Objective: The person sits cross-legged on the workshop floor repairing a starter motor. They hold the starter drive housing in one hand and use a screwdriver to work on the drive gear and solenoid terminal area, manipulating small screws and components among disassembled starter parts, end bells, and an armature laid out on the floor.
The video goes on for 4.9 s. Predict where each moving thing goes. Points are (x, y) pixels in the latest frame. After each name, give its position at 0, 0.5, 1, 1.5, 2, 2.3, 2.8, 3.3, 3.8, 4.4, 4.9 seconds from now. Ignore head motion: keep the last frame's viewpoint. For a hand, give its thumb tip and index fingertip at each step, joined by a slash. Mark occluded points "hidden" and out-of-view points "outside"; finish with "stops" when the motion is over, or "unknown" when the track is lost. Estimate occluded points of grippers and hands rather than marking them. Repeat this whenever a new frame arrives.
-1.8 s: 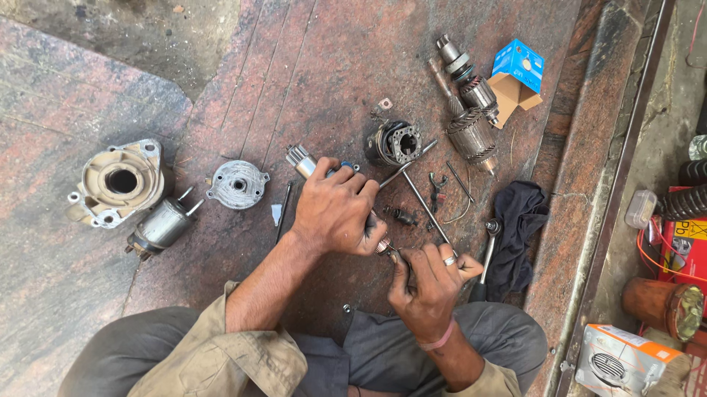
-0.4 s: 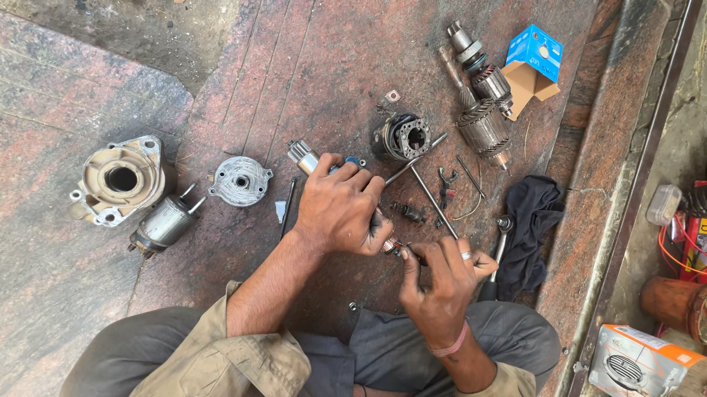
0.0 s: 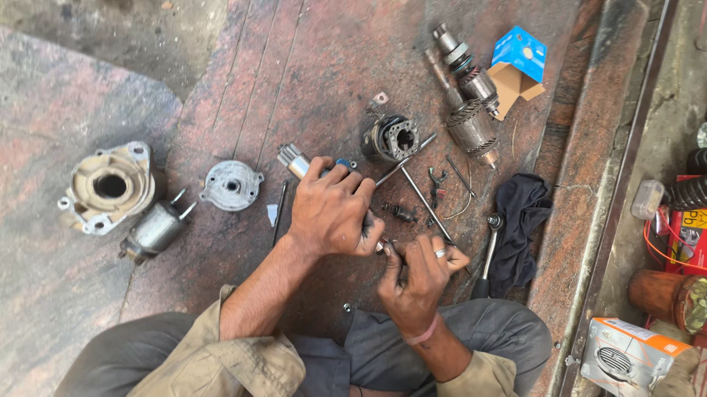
small red-handled screwdriver: (401, 249) (404, 257) (404, 251) (414, 243) (414, 243) (409, 244) (401, 249) (397, 246) stops
left hand: (376, 221)/(358, 200) (376, 222)/(358, 197) (375, 219)/(362, 198) (372, 221)/(366, 193) (379, 203)/(358, 190) stops
right hand: (391, 251)/(394, 253) (397, 259)/(406, 259) (390, 247)/(396, 253) (396, 239)/(403, 238) (399, 242)/(407, 236) (395, 244)/(403, 237) (391, 251)/(400, 245) (387, 244)/(394, 243) (390, 243)/(396, 240) (390, 242)/(398, 245) (388, 240)/(394, 239)

